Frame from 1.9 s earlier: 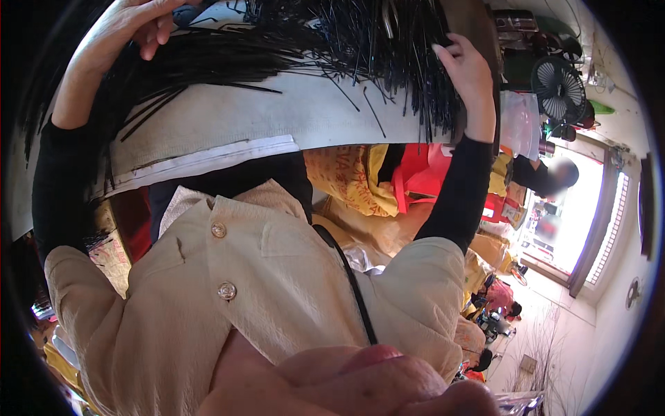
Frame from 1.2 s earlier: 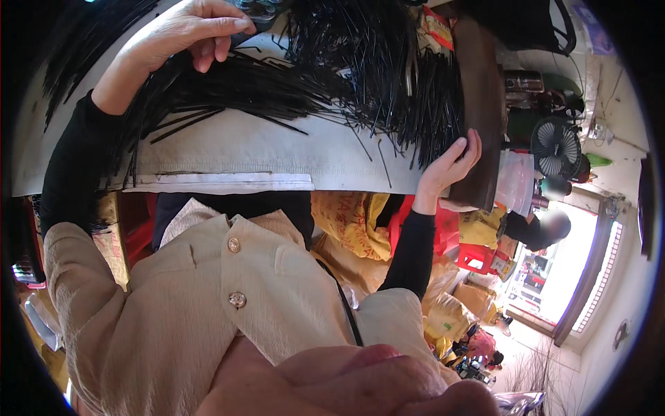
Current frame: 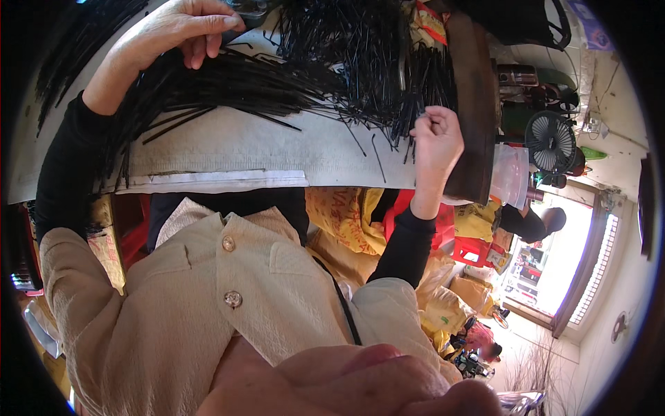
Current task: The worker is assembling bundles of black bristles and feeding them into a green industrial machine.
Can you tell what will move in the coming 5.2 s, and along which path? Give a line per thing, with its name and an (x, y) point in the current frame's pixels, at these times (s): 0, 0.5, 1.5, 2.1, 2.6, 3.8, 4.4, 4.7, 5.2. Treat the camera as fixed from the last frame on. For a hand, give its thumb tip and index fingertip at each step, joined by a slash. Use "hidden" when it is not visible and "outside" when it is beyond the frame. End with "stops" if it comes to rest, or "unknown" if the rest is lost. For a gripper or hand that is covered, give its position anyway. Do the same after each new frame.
bundle of folded black ribs: (436, 96) (437, 95) (441, 101) (437, 99) (422, 112) stops
hinged black rib with thin wire: hidden hidden hidden hidden hidden hidden hidden (294, 51) (310, 54)
left hand: (227, 23)/(230, 26) (226, 23)/(229, 27) (228, 22)/(229, 24) (234, 15)/(230, 31) (237, 32)/(238, 33) (243, 54)/(233, 50) (237, 55)/(225, 56) (258, 63)/(246, 60) (237, 49)/(232, 47)
right hand: (421, 117)/(427, 109) (414, 103)/(426, 92) (427, 100)/(430, 90) (414, 95)/(413, 81) (392, 95)/(411, 76) (329, 98)/(350, 54) (300, 53)/(305, 50) (297, 49)/(306, 48) (312, 50)/(316, 25)

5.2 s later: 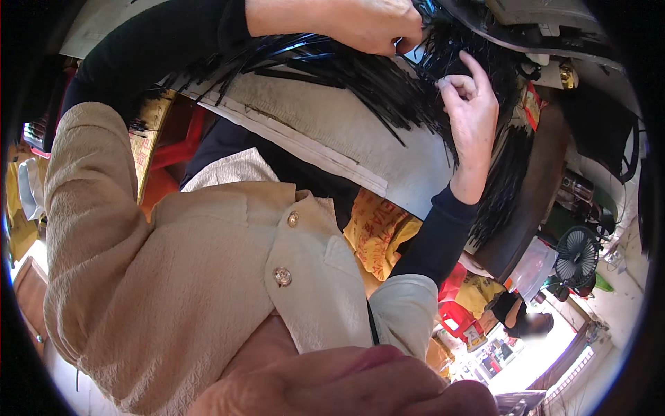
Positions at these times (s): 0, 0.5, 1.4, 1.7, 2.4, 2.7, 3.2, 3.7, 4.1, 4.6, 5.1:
hinged black rib with thin wire: (439, 83) (459, 51) (405, 18) (411, 1) outside outside outside outside (434, 52) (417, 51) (416, 69)
left hand: (393, 44)/(386, 39) (399, 36)/(389, 27) (389, 2)/(375, 8) outside/(374, 5) outside outside outside/(368, 1) (388, 1)/(380, 7) (370, 20)/(364, 9) unknown
right hand: (443, 82)/(455, 61) (455, 48)/(457, 41) (420, 41)/(413, 30) (424, 33)/(415, 23) (423, 26)/(412, 17) (424, 26)/(413, 17) (423, 26)/(412, 17) (469, 40)/(463, 30) (468, 41)/(454, 31) (443, 30)/(426, 23) (439, 52)/(425, 48)

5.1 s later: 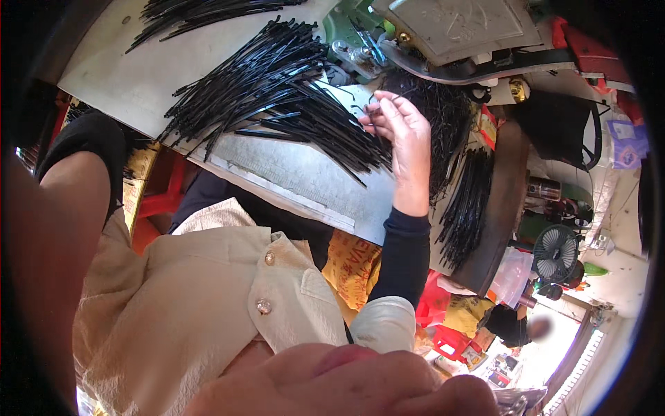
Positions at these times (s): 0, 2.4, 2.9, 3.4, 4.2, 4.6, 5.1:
hinged black rib with thin wire: (372, 116) hidden hidden hidden (355, 125) (340, 155) (349, 145)
right hand: (390, 98)/(379, 95) (534, 220)/(547, 201) (542, 228)/(555, 207) (418, 139)/(420, 131) (354, 142)/(359, 132) (371, 107)/(357, 108) (388, 104)/(376, 102)

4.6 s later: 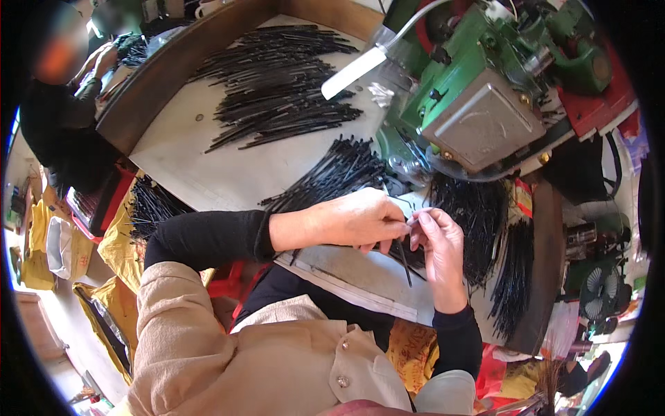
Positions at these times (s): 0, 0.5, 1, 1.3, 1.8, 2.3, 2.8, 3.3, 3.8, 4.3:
hinged black rib with thin wire: (404, 258) (410, 248) (422, 250) (438, 249) (406, 208) (411, 207) (410, 206) (411, 209) (400, 228) (416, 183)
long black metal rib: hidden hidden hidden (351, 119) (394, 163) (403, 164) (404, 163) (412, 169) (413, 166) (402, 186)
left hand: (406, 230)/(392, 237) (321, 102)/(312, 88) (334, 119)/(329, 107) (343, 126)/(343, 116) (393, 172)/(391, 159) (403, 172)/(399, 162) (405, 173)/(400, 165) (410, 174)/(401, 183) (412, 172)/(399, 182) (401, 192)/(383, 199)
right hand: (426, 215)/(415, 216) (439, 209)/(429, 208) (446, 207)/(436, 203) (446, 204)/(433, 201) (413, 193)/(401, 190) (416, 191)/(406, 187) (416, 189)/(407, 187) (417, 190)/(407, 191) (396, 211)/(380, 212) (418, 198)/(411, 190)

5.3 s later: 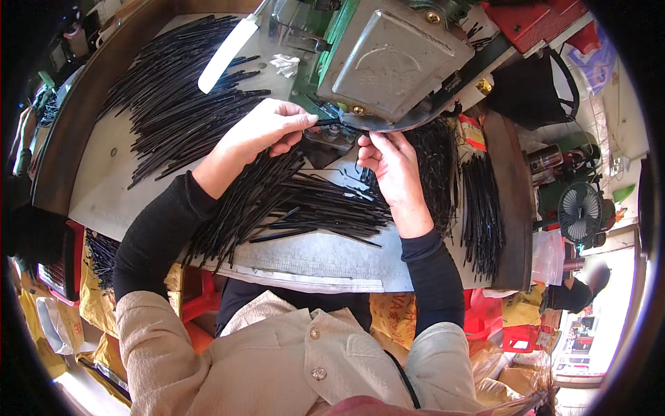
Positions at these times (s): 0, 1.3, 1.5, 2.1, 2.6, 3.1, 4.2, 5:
hinged black rib with thin wire: (348, 128) (345, 127) (344, 146) (345, 192) (346, 195) stops
long black metal rib: (324, 123) (327, 122) (325, 142) (345, 192) (346, 195) stops
left hand: (318, 117)/(309, 135) (321, 120)/(313, 134) (319, 136)/(309, 149) (283, 144)/(272, 132) (280, 146)/(268, 143) (319, 125)/(309, 131) (325, 134)/(329, 126) (328, 127)/(322, 136)
right hand: (378, 133)/(370, 127) (384, 133)/(374, 128) (372, 146)/(372, 137) (344, 190)/(338, 176) (343, 188)/(333, 176) (344, 189)/(332, 173) (342, 181)/(331, 166) (344, 169)/(336, 165)

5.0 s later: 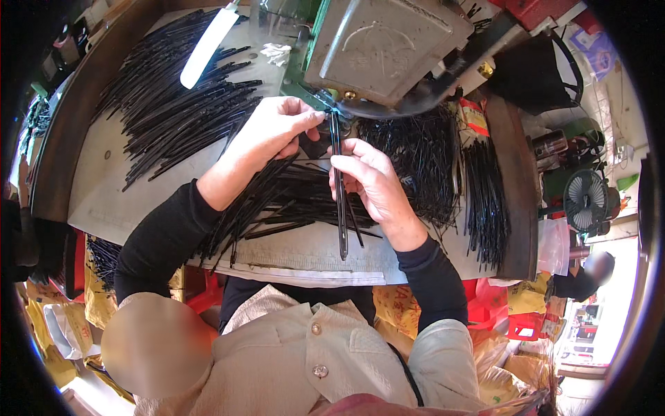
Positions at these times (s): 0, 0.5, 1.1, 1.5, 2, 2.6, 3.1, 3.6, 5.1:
hinged black rib with thin wire: (340, 187) (336, 187) (334, 184) (332, 184) (333, 184) (366, 195) (478, 189) hidden hidden
long black metal rib: (340, 187) (354, 187) (352, 184) (350, 184) (351, 184) (370, 195) (478, 189) hidden hidden
long black metal rib: (281, 172) (289, 194) (285, 188) (291, 184) (288, 183) (361, 219) hidden hidden hidden
hinged black rib with thin wire: hidden hidden hidden hidden hidden hidden hidden (406, 177) (329, 159)
left hand: (320, 115)/(315, 124) (321, 122)/(324, 126) (323, 117)/(320, 130) (323, 118)/(319, 130) (321, 118)/(319, 131) (330, 129)/(321, 136) (318, 179)/(319, 169) (319, 165)/(316, 159) (299, 163)/(308, 157)
right hand: (339, 158)/(331, 154) (337, 149)/(331, 146) (334, 145)/(331, 142) (334, 143)/(329, 140) (333, 142)/(327, 139) (354, 156)/(344, 164) (471, 178)/(479, 171) (414, 181)/(418, 180) (348, 164)/(345, 162)

